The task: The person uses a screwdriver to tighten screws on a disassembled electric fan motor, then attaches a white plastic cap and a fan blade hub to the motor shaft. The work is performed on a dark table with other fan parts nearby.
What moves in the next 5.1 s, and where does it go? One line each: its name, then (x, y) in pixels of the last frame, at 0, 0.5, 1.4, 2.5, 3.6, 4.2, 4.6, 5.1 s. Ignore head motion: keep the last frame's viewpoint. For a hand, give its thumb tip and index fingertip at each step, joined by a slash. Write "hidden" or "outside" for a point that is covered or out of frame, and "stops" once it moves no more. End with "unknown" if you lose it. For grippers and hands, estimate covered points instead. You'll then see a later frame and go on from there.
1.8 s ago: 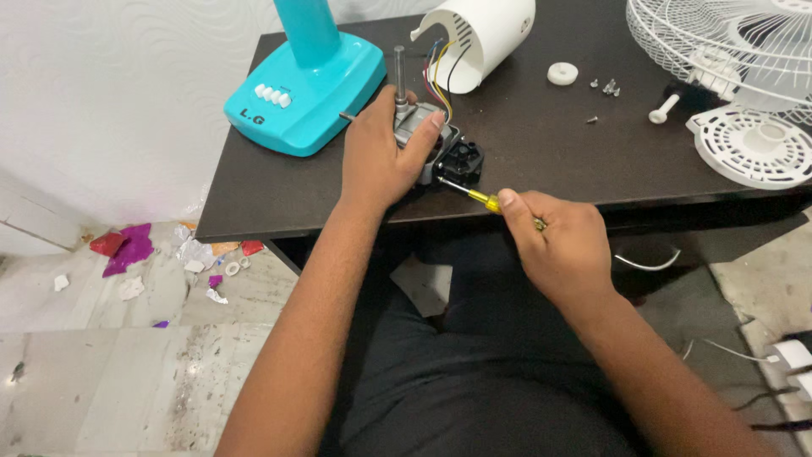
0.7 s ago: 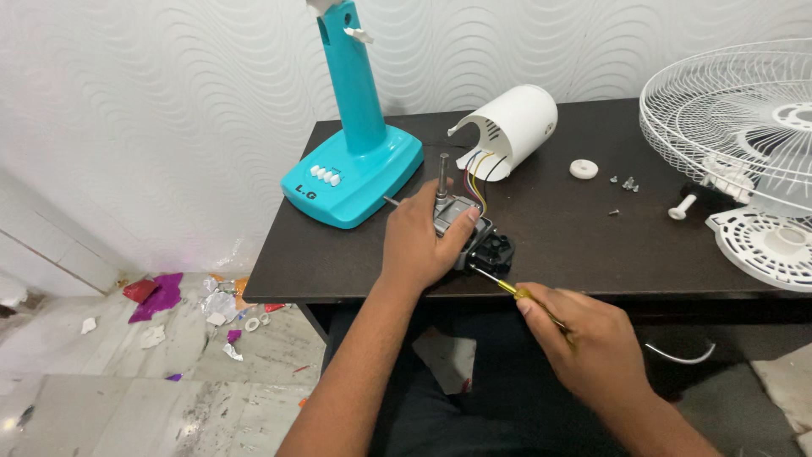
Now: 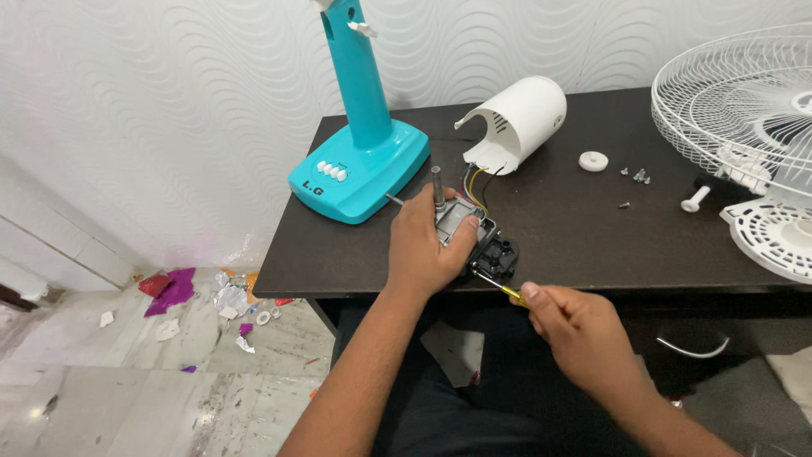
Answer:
left hand: (473, 220)/(452, 198) (469, 218)/(456, 192) (472, 222)/(456, 207) (475, 218)/(456, 206) (476, 211)/(454, 203) (475, 212)/(453, 205) (476, 208)/(456, 199) (472, 203)/(454, 199)
right hand: (528, 296)/(538, 321) (516, 316)/(515, 290) (522, 298)/(519, 303) (529, 294)/(507, 315) (522, 297)/(527, 305) (530, 278)/(532, 294) (532, 318)/(535, 294) (535, 285)/(512, 301)

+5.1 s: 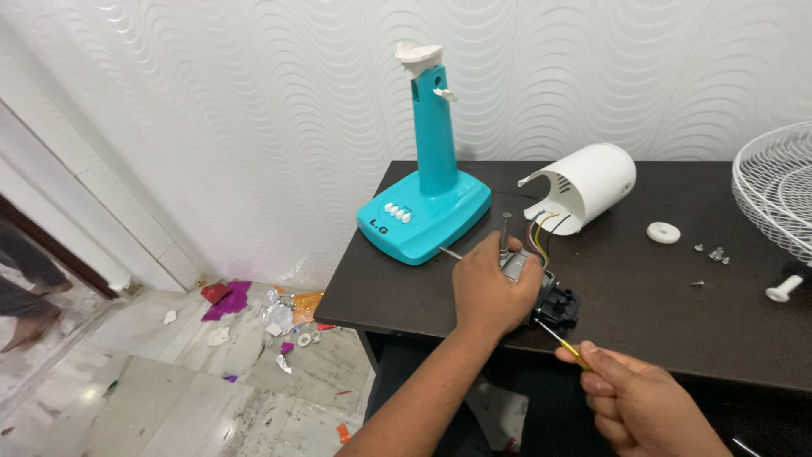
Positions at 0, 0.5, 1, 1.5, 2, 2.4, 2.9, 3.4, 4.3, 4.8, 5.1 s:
grey metal fan motor with black gearbox: (523, 277) (527, 275) (527, 285) (529, 281) (524, 279) (520, 281) (518, 286) (514, 289) (523, 292) (507, 295) (494, 293)
yellow-handled screwdriver: (575, 353) (589, 353) (591, 356) (593, 350) (568, 346) (605, 331) (621, 302) (621, 293) stops
left hand: (536, 258)/(516, 251) (537, 257)/(517, 252) (537, 263)/(517, 257) (538, 260)/(515, 254) (535, 258)/(514, 252) (530, 251)/(509, 249) (528, 244)/(506, 248) (538, 235)/(488, 240) (550, 245)/(543, 223) (525, 253)/(513, 253) (510, 248)/(510, 251)
right hand: (594, 349)/(567, 362) (578, 360)/(582, 351) (597, 338)/(576, 363) (584, 361)/(587, 343) (578, 344)/(561, 364) (609, 331)/(597, 332) (600, 306)/(600, 266) (565, 321)/(567, 284) (621, 272)/(612, 249) (803, 258)/(798, 264) (777, 270)/(767, 260)

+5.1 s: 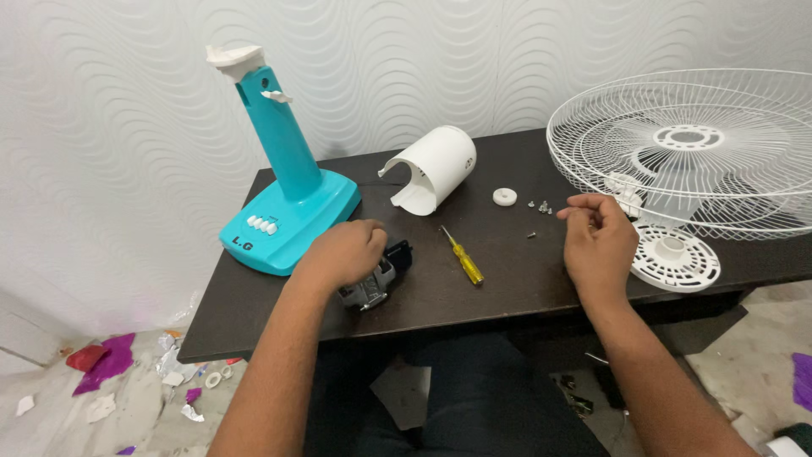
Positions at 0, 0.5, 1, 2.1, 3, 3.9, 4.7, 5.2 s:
black gearbox cover with white knob: (598, 212) (598, 212) (598, 212) (589, 227) (551, 251) (496, 288) (411, 250) (406, 242)
left hand: (376, 234)/(382, 237) (379, 226)/(381, 229) (386, 244)/(371, 229) (380, 242)/(365, 227) (381, 233)/(367, 219) (372, 229)/(369, 226) (359, 212)/(362, 230) (358, 213)/(363, 226)
right hand: (578, 211)/(571, 204) (563, 201)/(555, 207) (516, 242)/(520, 238) (567, 253)/(574, 238) (551, 261)/(565, 231) (499, 323)/(504, 273) (439, 243)/(407, 243) (438, 232)/(408, 233)

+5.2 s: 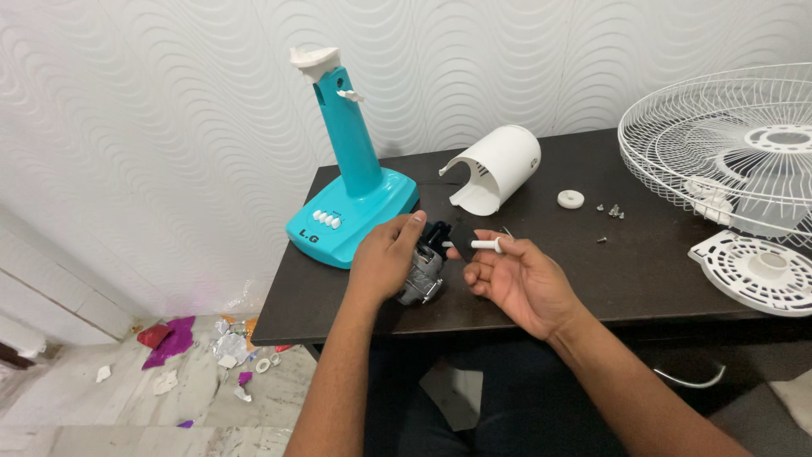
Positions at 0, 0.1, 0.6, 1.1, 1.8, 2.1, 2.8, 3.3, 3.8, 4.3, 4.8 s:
black gearbox cover with white knob: (467, 244) (465, 244) (461, 244) (446, 243) (453, 245) stops
left hand: (419, 213)/(420, 226) (418, 214)/(419, 225) (419, 215)/(420, 229) (424, 222)/(424, 225) (436, 247)/(440, 226) (439, 249)/(446, 229) stops
right hand: (502, 235)/(469, 236) (501, 241)/(472, 238) (495, 245)/(466, 236) (473, 256)/(461, 242) (453, 262)/(455, 237) (454, 265)/(459, 243) (456, 267)/(467, 244) (619, 230)/(607, 216) (635, 219)/(635, 205) (628, 218)/(631, 199) (624, 216)/(628, 212)

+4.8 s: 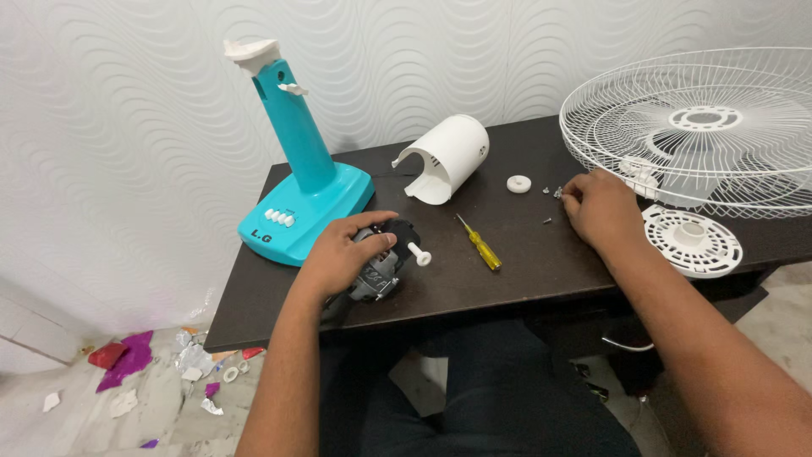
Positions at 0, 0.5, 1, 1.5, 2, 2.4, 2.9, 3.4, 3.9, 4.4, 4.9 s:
right hand: (565, 199)/(569, 195) (538, 183)/(544, 176) (404, 239)/(405, 232) (405, 232)/(404, 224) (412, 226)/(412, 222) (415, 224)/(419, 222) (415, 231)/(418, 228) stops

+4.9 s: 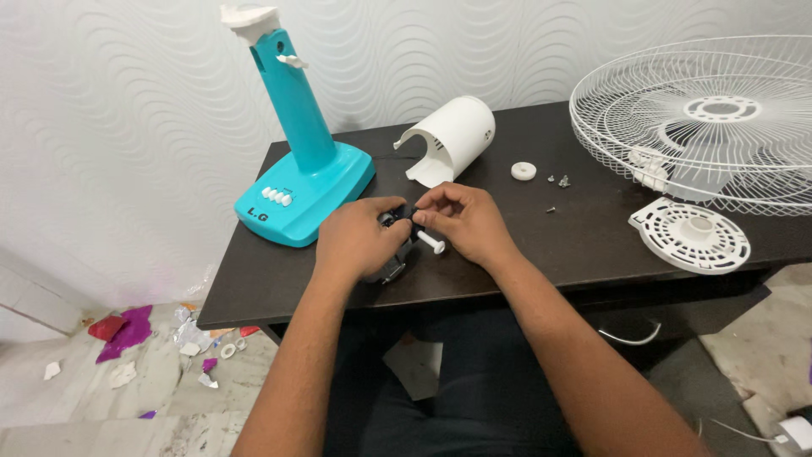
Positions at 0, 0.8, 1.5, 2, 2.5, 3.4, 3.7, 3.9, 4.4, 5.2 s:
grey metal fan motor with black gearbox: (393, 254) (390, 254) (390, 254) (389, 254) (390, 254) (390, 257) (383, 253) (380, 251) stops
black gearbox cover with white knob: (419, 231) (416, 229) (417, 230) (417, 230) (415, 229) (416, 231) (411, 225) (407, 222) (402, 214) (398, 216)
small silver screw: (415, 209) (413, 210) (417, 212) (417, 212) (416, 211) (416, 212) (409, 208) (403, 205) (395, 199) (393, 200)
small silver screw: hidden hidden hidden hidden hidden (544, 182) (468, 233) (431, 243) (411, 236) hidden
left hand: (408, 226)/(398, 201) (404, 223)/(396, 206) (403, 226)/(397, 208) (402, 226)/(398, 207) (403, 227)/(397, 208) (404, 227)/(398, 207) (398, 222)/(393, 203) (392, 221)/(392, 204) (387, 214)/(384, 199) (382, 215)/(379, 201)
right hand: (417, 218)/(418, 209) (418, 215)/(420, 209) (576, 181)/(570, 169) (566, 193)/(560, 178) (564, 191)/(557, 177) (552, 183)/(545, 186) (471, 225)/(472, 228) (438, 236)/(436, 238) (414, 236)/(414, 233) (405, 240)/(407, 234)

